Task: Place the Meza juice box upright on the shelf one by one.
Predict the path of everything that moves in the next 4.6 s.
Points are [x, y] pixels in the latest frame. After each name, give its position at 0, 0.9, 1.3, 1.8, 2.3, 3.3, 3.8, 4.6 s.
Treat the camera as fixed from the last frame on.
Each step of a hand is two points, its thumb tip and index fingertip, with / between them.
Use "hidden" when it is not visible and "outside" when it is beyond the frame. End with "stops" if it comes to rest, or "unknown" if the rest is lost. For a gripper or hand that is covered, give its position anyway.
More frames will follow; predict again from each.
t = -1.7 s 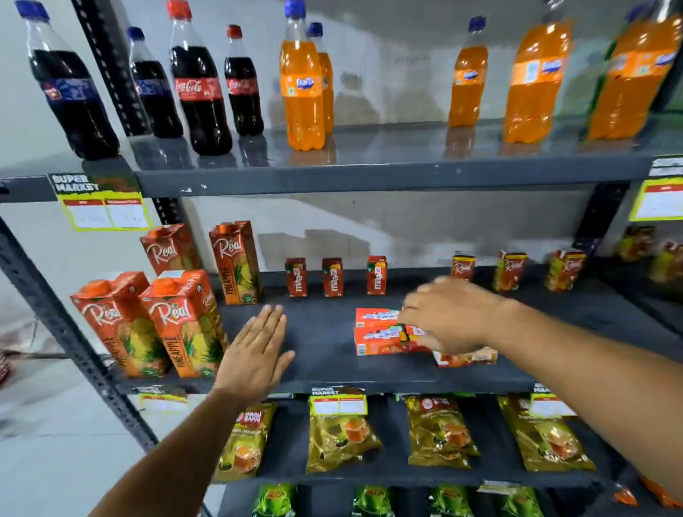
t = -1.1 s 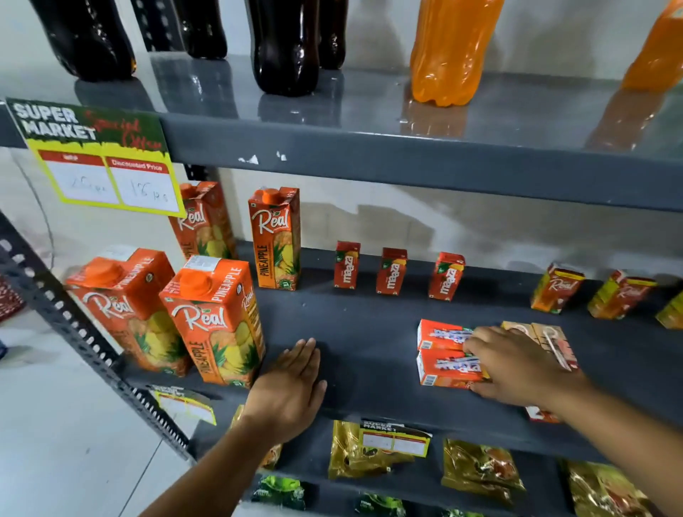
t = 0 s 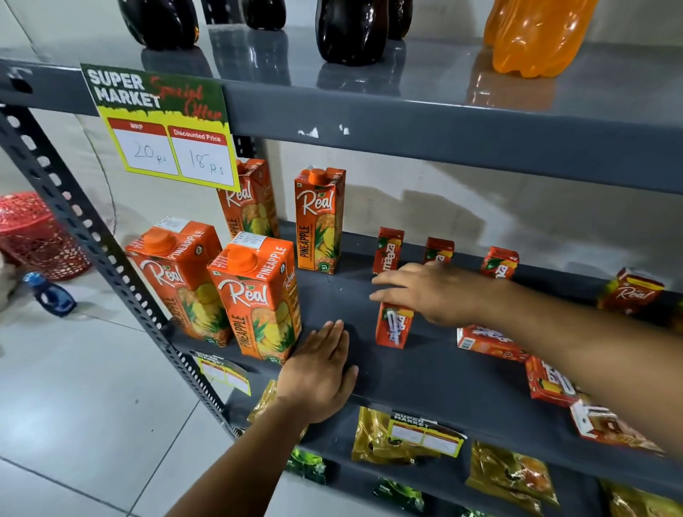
small red Maaza juice box: [492, 342] [492, 342] [492, 342] [492, 342] [490, 337] [458, 328] stops
right hand: [413, 299]/[373, 290] [414, 323]/[376, 294] [395, 318]/[400, 300] [394, 317]/[423, 305] [514, 369]/[501, 330] [493, 313]/[441, 300] [472, 326]/[449, 298] [511, 316]/[501, 296]

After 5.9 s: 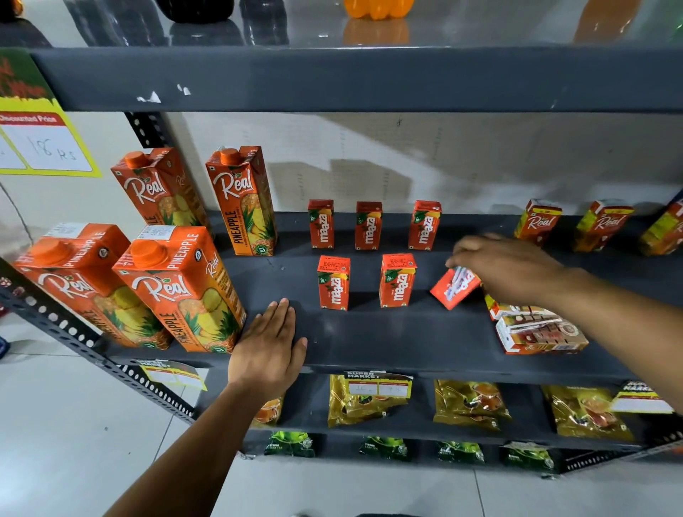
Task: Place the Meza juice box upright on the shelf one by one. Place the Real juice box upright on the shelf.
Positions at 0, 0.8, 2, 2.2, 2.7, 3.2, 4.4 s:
small Real juice box: [541, 335] [541, 335] [531, 335] [537, 336] [515, 342] [622, 275] [608, 285]
left hand: [302, 336]/[286, 313] [301, 338]/[286, 316] [467, 354]/[444, 319] stops
right hand: [484, 279]/[446, 259] [466, 292]/[445, 249] [557, 343]/[535, 315] [561, 353]/[544, 310] [524, 359]/[506, 315] [611, 272]/[643, 252] [615, 274]/[608, 252]

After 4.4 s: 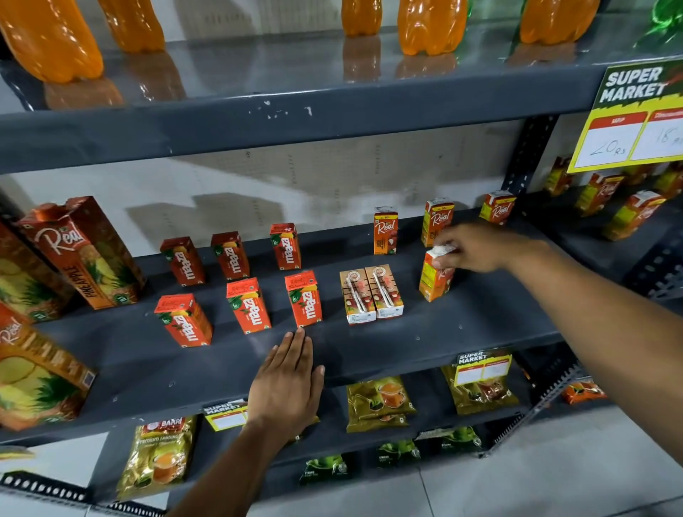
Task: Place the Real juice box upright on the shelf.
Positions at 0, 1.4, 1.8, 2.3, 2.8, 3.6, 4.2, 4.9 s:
small Real juice box: [384, 291] [431, 328] [506, 273] [482, 267] [480, 268] [472, 274] stops
small Real juice box: [357, 295] [357, 295] [357, 295] [357, 295] [357, 295] [355, 293] [388, 282] [388, 285]
right hand: [434, 264]/[433, 245] [454, 351]/[440, 309] [518, 255]/[480, 246] [509, 251]/[465, 241] [475, 254]/[478, 237] [331, 320]/[368, 287] [395, 258]/[372, 259] [398, 269]/[365, 265]

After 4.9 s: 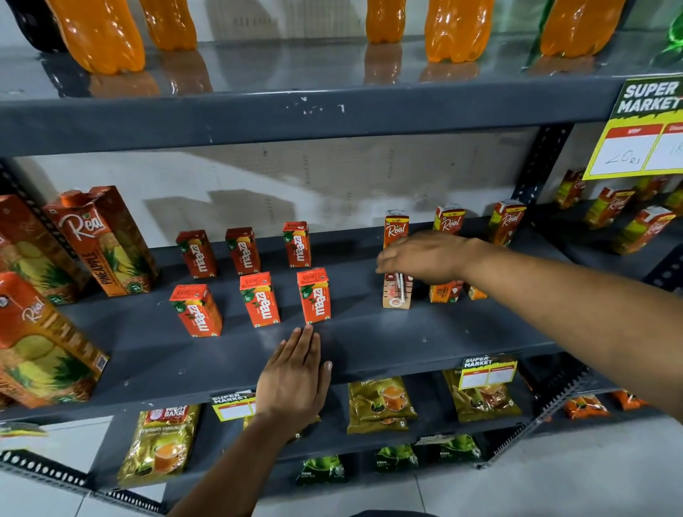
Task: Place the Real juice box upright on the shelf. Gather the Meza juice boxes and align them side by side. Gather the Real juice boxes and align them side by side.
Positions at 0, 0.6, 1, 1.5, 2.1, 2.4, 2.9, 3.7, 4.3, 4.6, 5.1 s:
small red Maaza juice box: [196, 310] [196, 310] [196, 310] [196, 310] [230, 303] [228, 302] [212, 330] [203, 343] stops
small red Maaza juice box: [259, 300] [259, 300] [259, 300] [259, 300] [256, 298] [255, 298] [241, 329] [237, 341] stops
small red Maaza juice box: [314, 295] [314, 295] [314, 295] [314, 295] [284, 295] [284, 295] [278, 327] [271, 337] stops
small Real juice box: [446, 289] [446, 289] [446, 289] [446, 289] [446, 289] [446, 289] [446, 289] [446, 289] [446, 289] [446, 289] [452, 274]
small Real juice box: [477, 292] [477, 292] [477, 292] [477, 292] [477, 292] [477, 292] [477, 292] [477, 292] [477, 292] [477, 292] [473, 273]
small Real juice box: [397, 287] [396, 284] [399, 279] [399, 279] [399, 279] [399, 279] [399, 279] [399, 279] [399, 279] [399, 279] [425, 275]
left hand: [327, 361]/[312, 338] [326, 361]/[312, 338] [326, 360]/[313, 335] [123, 312]/[133, 312] [204, 285]/[232, 287] [208, 283]/[233, 284] [189, 310]/[219, 314] [182, 322]/[208, 323] [179, 332]/[175, 291] [352, 265]/[351, 261] [418, 253]/[425, 262]
right hand: [407, 270]/[375, 266] [390, 282]/[417, 263] [379, 234]/[394, 220] [338, 249]/[344, 252] [283, 265]/[281, 275] [279, 266]/[275, 274] [283, 287]/[263, 301] [277, 299]/[264, 311] [446, 284]/[433, 279] [553, 243]/[535, 249] [483, 241]/[467, 249]

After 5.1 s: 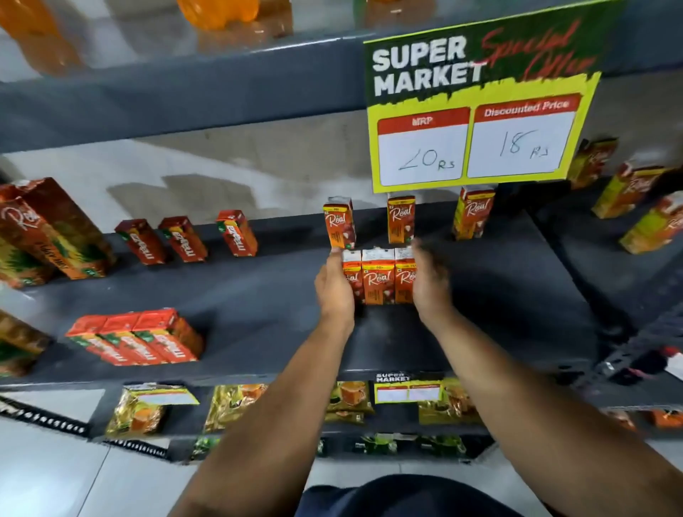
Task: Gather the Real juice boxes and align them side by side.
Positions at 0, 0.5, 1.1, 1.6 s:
small Real juice box: [379, 276] [410, 293] [434, 319] [436, 320]
small Real juice box: [406, 275] [438, 290] [467, 315] [470, 316]
small Real juice box: [352, 275] [381, 294] [402, 322] [402, 323]
left hand: [340, 250]/[355, 259] [366, 268]/[378, 278] [385, 293]/[395, 298] [383, 289]/[394, 298]
right hand: [407, 241]/[401, 247] [448, 262]/[443, 264] [476, 285]/[451, 285] [492, 277]/[465, 269]

